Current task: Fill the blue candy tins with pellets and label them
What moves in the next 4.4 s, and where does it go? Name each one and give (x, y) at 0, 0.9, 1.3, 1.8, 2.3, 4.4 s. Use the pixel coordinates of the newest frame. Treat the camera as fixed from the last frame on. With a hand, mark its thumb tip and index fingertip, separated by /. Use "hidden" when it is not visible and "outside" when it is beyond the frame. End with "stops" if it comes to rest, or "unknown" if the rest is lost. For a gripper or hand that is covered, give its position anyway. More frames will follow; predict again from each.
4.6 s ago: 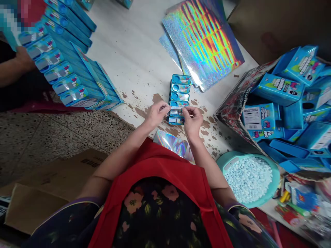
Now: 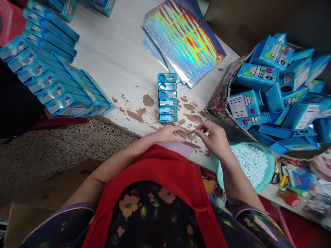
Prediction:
holographic sticker strip: (190, 132) (194, 123) (192, 123) (193, 121) (190, 121) (190, 123)
left hand: (184, 139)/(187, 134) (161, 102)/(161, 103) (163, 103)/(162, 104) (161, 100)/(157, 100) (123, 130)/(122, 132) unknown
right hand: (194, 128)/(196, 132) (199, 124)/(200, 126) (198, 125)/(200, 127) (197, 124)/(199, 126) stops

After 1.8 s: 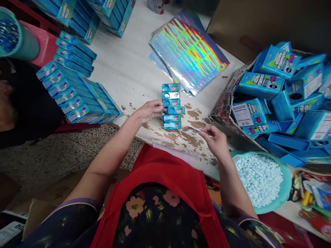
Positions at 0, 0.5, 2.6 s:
left hand: (165, 108)/(161, 108) (129, 136)/(129, 138) unknown

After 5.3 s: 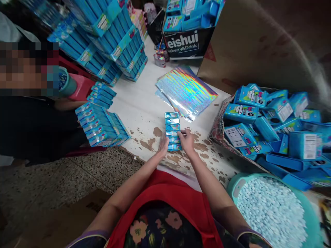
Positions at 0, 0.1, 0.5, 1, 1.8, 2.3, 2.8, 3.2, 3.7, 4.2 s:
holographic sticker strip: hidden hidden hidden hidden hidden hidden hidden hidden (184, 172) (188, 159)
right hand: (179, 131)/(179, 131) (186, 138)/(184, 136) (185, 178)/(189, 178) (195, 178)/(194, 174) (185, 172)/(184, 164) (187, 174)/(186, 169) (185, 174)/(185, 168) (185, 175)/(185, 170) (186, 174)/(185, 176) (190, 160)/(191, 161)

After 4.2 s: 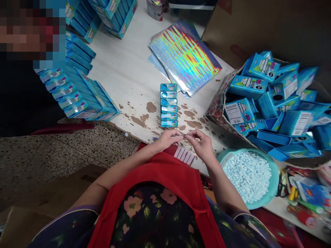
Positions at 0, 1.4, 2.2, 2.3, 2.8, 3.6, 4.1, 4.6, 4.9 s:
holographic sticker strip: (183, 135) (168, 103) hidden hidden hidden hidden hidden hidden hidden
holographic sticker strip: hidden hidden hidden hidden (178, 145) (168, 114) (165, 94) (166, 96) hidden
left hand: (183, 137)/(182, 138) (159, 102)/(163, 100) (172, 139)/(171, 142) (172, 139)/(171, 141) (177, 145)/(178, 146) (164, 114)/(165, 114) (159, 95)/(158, 95) (162, 102)/(162, 97) (160, 126)/(159, 129)
right hand: (186, 135)/(186, 136) (168, 100)/(176, 97) (174, 152)/(173, 142) (175, 153)/(173, 145) (179, 146)/(179, 147) (175, 110)/(175, 111) (170, 92)/(174, 90) (172, 92)/(175, 89) (180, 121)/(180, 120)

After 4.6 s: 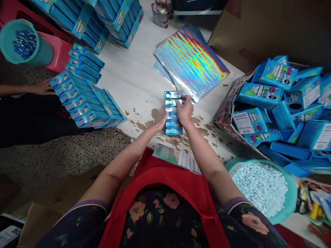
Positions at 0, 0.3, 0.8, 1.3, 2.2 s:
holographic sticker strip: hidden hidden hidden (180, 151) (169, 93)
left hand: (168, 109)/(167, 103) (166, 133)/(165, 135) (172, 148)/(170, 151) (178, 148)/(180, 148) (165, 92)/(165, 90)
right hand: (178, 99)/(181, 96) (186, 128)/(186, 127) (175, 158)/(173, 154) (184, 151)/(185, 153) (175, 92)/(174, 93)

